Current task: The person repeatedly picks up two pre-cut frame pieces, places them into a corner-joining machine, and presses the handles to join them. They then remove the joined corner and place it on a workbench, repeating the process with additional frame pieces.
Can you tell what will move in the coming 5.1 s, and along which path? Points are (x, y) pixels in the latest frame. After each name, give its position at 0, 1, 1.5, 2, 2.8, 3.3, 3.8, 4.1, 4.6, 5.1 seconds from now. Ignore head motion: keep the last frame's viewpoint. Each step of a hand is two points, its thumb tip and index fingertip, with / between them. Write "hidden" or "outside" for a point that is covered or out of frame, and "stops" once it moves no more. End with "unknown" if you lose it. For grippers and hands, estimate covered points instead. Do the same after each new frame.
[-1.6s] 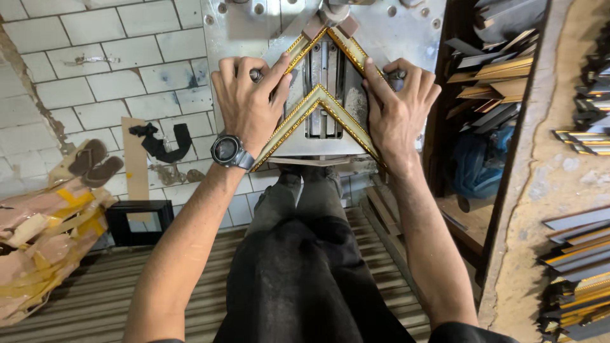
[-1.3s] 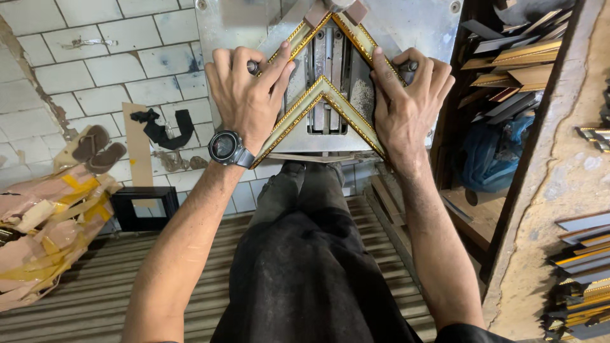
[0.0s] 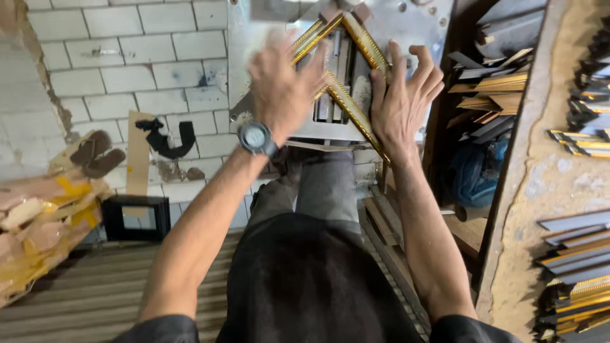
gold picture frame: (334, 67) (328, 102) (330, 98) (329, 97) (319, 110) (322, 100) (312, 152) (325, 129) (328, 97) (329, 92)
left hand: (326, 91)/(332, 68) (303, 69)/(298, 52) (303, 66)/(301, 47) (303, 67)/(301, 47) (303, 74)/(299, 59) (308, 64)/(302, 43) (260, 184)/(265, 178) (334, 82)/(323, 54) (299, 65)/(297, 48) (306, 61)/(304, 42)
right hand: (377, 81)/(387, 58) (374, 83)/(380, 67) (372, 77)/(373, 63) (372, 77)/(372, 62) (366, 79)/(374, 79) (371, 76)/(384, 65) (334, 118)/(342, 102) (346, 173)/(367, 177) (371, 68)/(375, 55) (370, 65)/(374, 50)

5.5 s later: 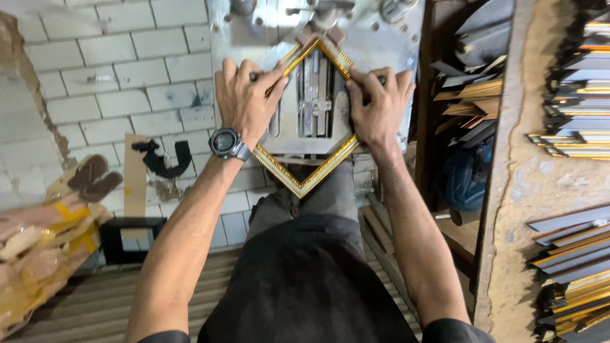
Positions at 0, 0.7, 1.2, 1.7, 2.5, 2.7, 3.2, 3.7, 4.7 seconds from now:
gold picture frame: (308, 114) (310, 118) (285, 162) outside outside stops
short gold and black moulding strip: hidden hidden hidden hidden outside (498, 80) (313, 178) (299, 150) (278, 156)
long gold and black moulding strip: hidden hidden hidden hidden outside outside (405, 167) (319, 151) (297, 143)
left hand: (286, 77)/(282, 62) (290, 78)/(287, 60) (247, 169)/(250, 162) outside (600, 105)/(585, 97) (478, 108)/(478, 98) (321, 189)/(316, 157) (310, 182)/(309, 172) (297, 193)/(298, 174)
right hand: (351, 79)/(356, 72) (350, 78)/(362, 78) (322, 216)/(321, 204) outside outside outside (395, 212)/(394, 186) (320, 211)/(319, 181) (323, 219)/(324, 189)

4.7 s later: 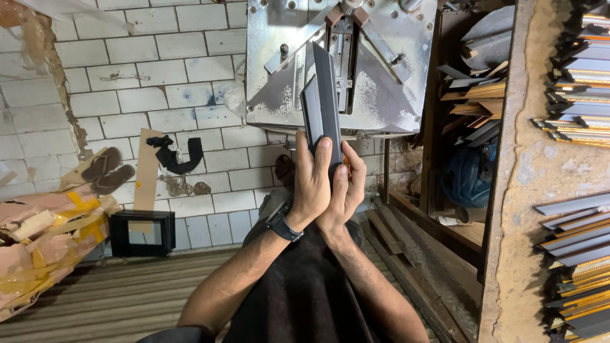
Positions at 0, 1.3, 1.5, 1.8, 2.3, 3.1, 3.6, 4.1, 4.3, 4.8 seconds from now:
short gold and black moulding strip: (311, 114) (321, 47) (319, 51) (320, 47) (321, 47) (315, 42) outside outside stops
long gold and black moulding strip: (327, 105) (373, 55) (371, 61) (370, 58) (367, 54) (357, 56) outside outside stops
left hand: (326, 143)/(325, 133) (320, 58)/(319, 36) (318, 57)/(321, 35) (318, 59)/(318, 41) (318, 56)/(316, 43) (310, 67)/(307, 55) (468, 118)/(475, 102) outside outside outside
right hand: (346, 170)/(346, 147) (384, 68)/(383, 49) (386, 69)/(382, 46) (382, 68)/(383, 48) (375, 65)/(388, 70) (368, 82)/(384, 55) outside outside outside outside

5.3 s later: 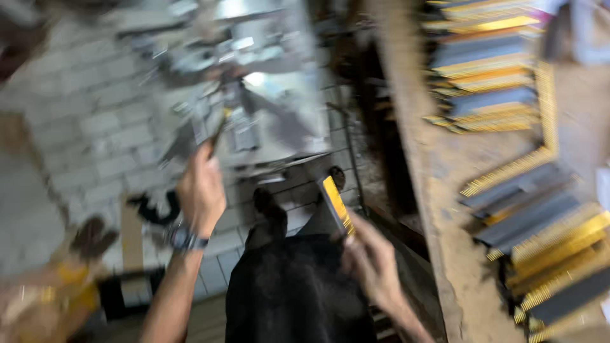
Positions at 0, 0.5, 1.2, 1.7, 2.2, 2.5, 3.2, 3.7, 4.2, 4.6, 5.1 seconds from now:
short gold and black moulding strip: (545, 105) (545, 105) (545, 105) (545, 105) (545, 105) (545, 105) (559, 175) (277, 101) hidden hidden hidden
long gold and black moulding strip: (505, 173) (505, 173) (505, 173) (505, 173) (505, 173) (505, 173) (386, 180) (302, 185) hidden hidden hidden
short gold and black moulding strip: (218, 133) (228, 94) (228, 96) (226, 100) (228, 94) (262, 177) (233, 140) (215, 98) hidden hidden hidden
long gold and black moulding strip: (338, 208) (275, 102) (269, 91) (270, 96) (266, 92) (289, 177) (237, 208) (218, 184) hidden hidden hidden
left hand: (214, 152)/(209, 133) (226, 115)/(218, 102) (226, 114)/(219, 100) (225, 118)/(221, 106) (226, 120)/(222, 113) (254, 176)/(257, 159) (225, 166)/(214, 148) (211, 123)/(203, 110) (220, 112)/(214, 98) stops
right hand: (345, 235)/(340, 208) (291, 126)/(284, 111) (282, 104)/(277, 89) (279, 109)/(290, 110) (273, 116)/(284, 102) (285, 176)/(280, 164) (577, 137)/(582, 135) (301, 118)/(290, 102) (284, 105)/(280, 92) (286, 102)/(281, 88) (287, 100)/(282, 87)

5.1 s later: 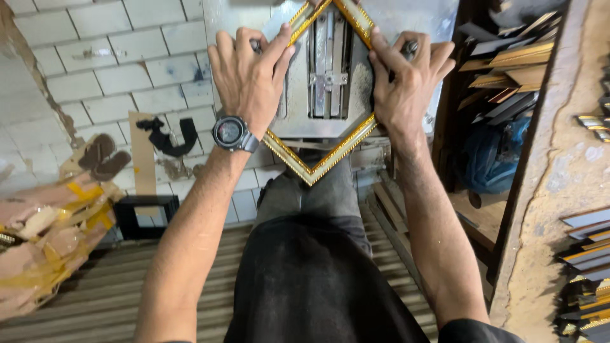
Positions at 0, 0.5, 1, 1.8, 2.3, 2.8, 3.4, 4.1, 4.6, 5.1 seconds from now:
gold picture frame: (320, 88) (325, 98) (345, 54) (325, 128) (324, 84) (322, 90) (322, 82) (321, 91) (290, 110) outside
left hand: (288, 49)/(285, 28) (300, 50)/(298, 31) (300, 60)/(277, 40) (333, 60)/(326, 35) (289, 47)/(283, 26) (288, 51)/(290, 16) (295, 46)/(287, 25) (296, 45)/(292, 25) (253, 151)/(241, 151) outside
right hand: (378, 54)/(379, 33) (385, 56)/(384, 35) (406, 51)/(417, 2) (339, 178)/(360, 179) (379, 60)/(379, 36) (381, 58)/(379, 38) (378, 53)/(376, 35) (373, 55)/(385, 54) (353, 157)/(350, 138) outside

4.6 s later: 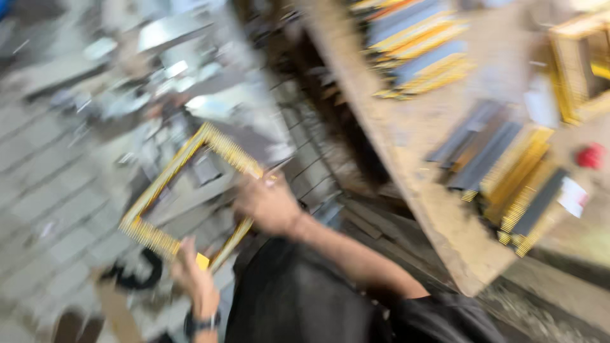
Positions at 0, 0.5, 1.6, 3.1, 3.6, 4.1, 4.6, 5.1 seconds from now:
gold picture frame: (195, 198) (603, 55) (571, 66) (571, 66) (571, 66) (571, 66) hidden hidden
short gold and black moulding strip: hidden hidden hidden outside outside outside (224, 122) (153, 80)
long gold and black moulding strip: hidden hidden hidden hidden hidden hidden (441, 152) (249, 88)
left hand: (181, 242)/(175, 247) (436, 108)/(432, 95) (556, 157)/(515, 120) (569, 135)/(555, 102) (425, 18)/outside outside (234, 151)/(222, 147) (164, 107)/(145, 96)
right hand: (249, 208)/(236, 198) (567, 102)/(573, 88) (592, 175)/(587, 180) (559, 141)/(561, 141) unknown

